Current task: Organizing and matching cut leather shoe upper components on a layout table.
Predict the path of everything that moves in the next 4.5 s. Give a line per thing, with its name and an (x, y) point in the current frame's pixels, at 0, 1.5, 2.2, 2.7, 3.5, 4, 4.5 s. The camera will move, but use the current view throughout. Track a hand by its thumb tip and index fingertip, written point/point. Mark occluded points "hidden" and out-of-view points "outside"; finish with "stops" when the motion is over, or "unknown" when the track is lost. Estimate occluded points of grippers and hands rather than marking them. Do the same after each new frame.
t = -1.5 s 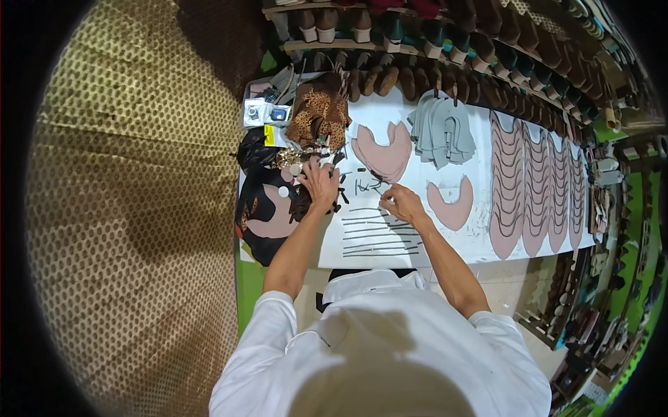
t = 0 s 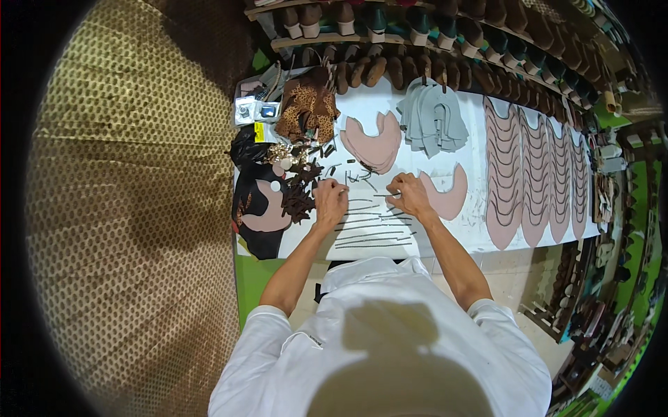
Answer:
thin black trim strip: hidden (366, 172) (399, 184) (410, 190) stops
left hand: (345, 194)/(347, 189) (310, 168)/(308, 164) (358, 182)/(357, 178) (351, 182)/(354, 176) (343, 205)/(339, 202) (336, 208)/(335, 205) (335, 195)/(336, 190)
right hand: (389, 200)/(390, 192) (372, 168)/(375, 166) (405, 185)/(404, 181) (415, 190)/(413, 186) (369, 200)/(370, 196) (381, 199)/(381, 194) (375, 201)/(377, 198)

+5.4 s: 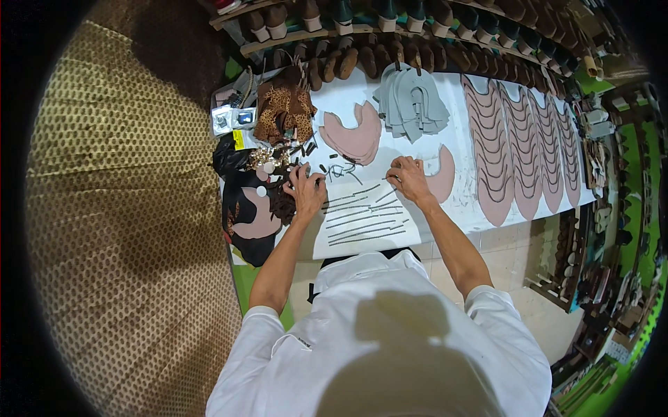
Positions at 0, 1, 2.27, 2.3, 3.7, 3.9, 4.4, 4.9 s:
thin black trim strip: (395, 178) (393, 172) hidden hidden (372, 218) (376, 216) (403, 214) (437, 190)
left hand: (321, 184)/(322, 181) (336, 181)/(332, 179) (373, 188)/(375, 184) (370, 188)/(372, 184) (340, 225)/(341, 218) (358, 222)/(358, 214) (391, 226)/(391, 219) (411, 185)/(409, 182)
right hand: (389, 181)/(389, 179) (392, 173)/(391, 171) (419, 212)/(419, 208) (418, 215)/(417, 212) (400, 222)/(401, 218) (394, 221)/(395, 219) (409, 215)/(410, 210) (457, 201)/(459, 197)

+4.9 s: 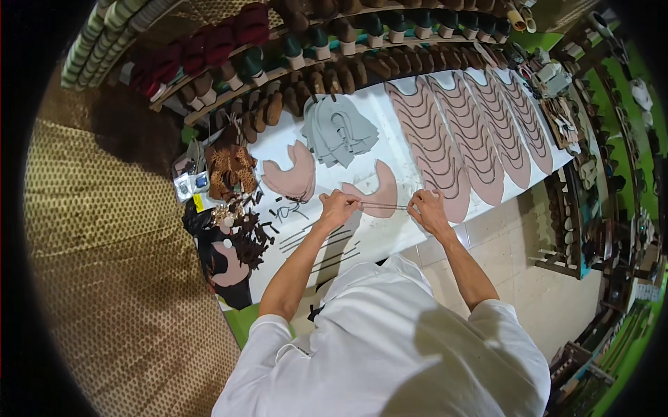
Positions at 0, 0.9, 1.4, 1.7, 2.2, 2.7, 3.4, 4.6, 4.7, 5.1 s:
thin black trim strip: (383, 205) (361, 200) (351, 187) (348, 187) (349, 187) (355, 188) stops
left hand: (359, 206)/(358, 203) (341, 202)/(343, 189) (347, 201)/(344, 190) (348, 201)/(345, 190) (348, 201)/(344, 189) stops
right hand: (409, 209)/(412, 205) (357, 203)/(357, 200) (355, 188)/(355, 186) (350, 184)/(351, 183) (350, 185)/(351, 185) (360, 190)/(362, 186) stops

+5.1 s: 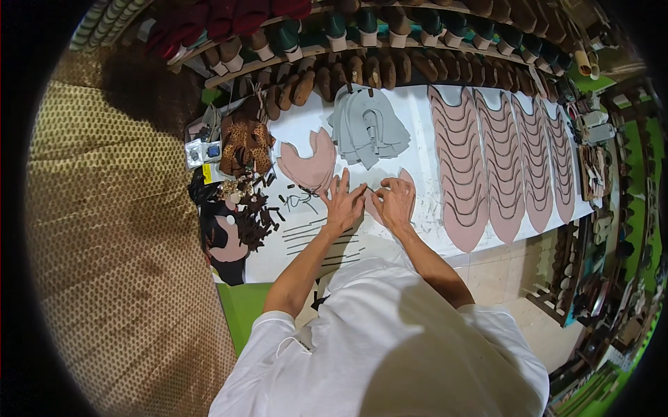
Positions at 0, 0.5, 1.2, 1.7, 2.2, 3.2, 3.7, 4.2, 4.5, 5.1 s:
thin black trim strip: (372, 190) (372, 191) (373, 192) (374, 193) (375, 194) (376, 198) stops
left hand: (361, 200)/(366, 186) (359, 201)/(370, 189) (365, 202)/(370, 190) (365, 202)/(372, 190) (368, 205)/(373, 194) (367, 207)/(373, 193) (368, 207)/(376, 196) stops
right hand: (375, 195)/(378, 194) (374, 196)/(378, 194) (377, 199)/(380, 197) (377, 198)/(380, 197) (376, 200)/(380, 198) (377, 203)/(383, 201) (378, 203)/(384, 202) (384, 211)/(389, 206) stops

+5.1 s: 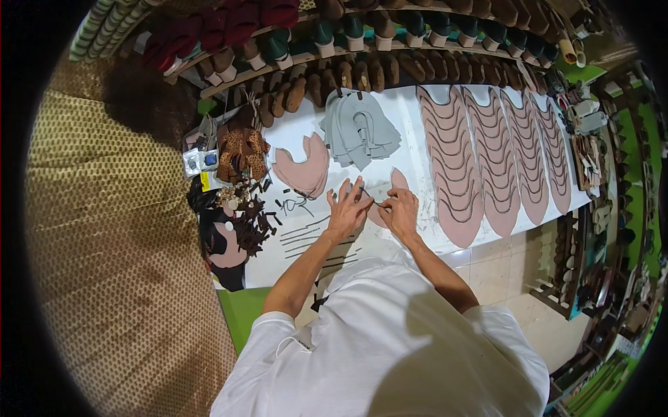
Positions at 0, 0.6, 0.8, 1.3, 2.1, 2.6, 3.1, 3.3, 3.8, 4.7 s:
thin black trim strip: (375, 202) (376, 204) (376, 203) (378, 203) (389, 204) (384, 205) (385, 204) (385, 203) stops
left hand: (364, 211)/(372, 201) (366, 214)/(374, 204) (367, 213)/(374, 203) (369, 217)/(377, 204) (378, 216)/(378, 201) (373, 220)/(373, 204) stops
right hand: (381, 210)/(383, 206) (381, 210)/(384, 206) (382, 208)/(384, 204) (383, 206)/(384, 203) (397, 211)/(401, 206) (396, 210)/(397, 207) (397, 205)/(398, 201) (398, 204)/(398, 202) (396, 201)/(396, 198) (396, 198)/(396, 196)

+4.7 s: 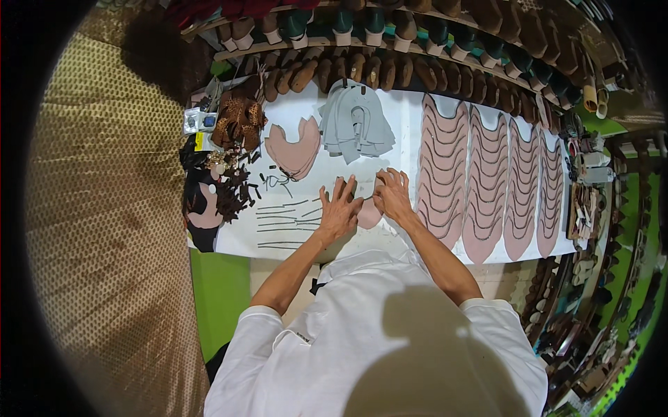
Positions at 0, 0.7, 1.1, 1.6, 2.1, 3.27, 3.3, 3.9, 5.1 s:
thin black trim strip: (368, 197) (372, 195) (372, 195) (374, 194) (374, 192) (376, 189) (376, 189) (377, 186) (377, 183)
right hand: (377, 198)/(378, 196) (377, 197)/(379, 195) (377, 200)/(381, 194) (380, 194)/(383, 191) (378, 191)/(379, 186) (380, 186)/(381, 184) (380, 186)/(382, 184) (380, 184)/(383, 181) (380, 180)/(382, 178)

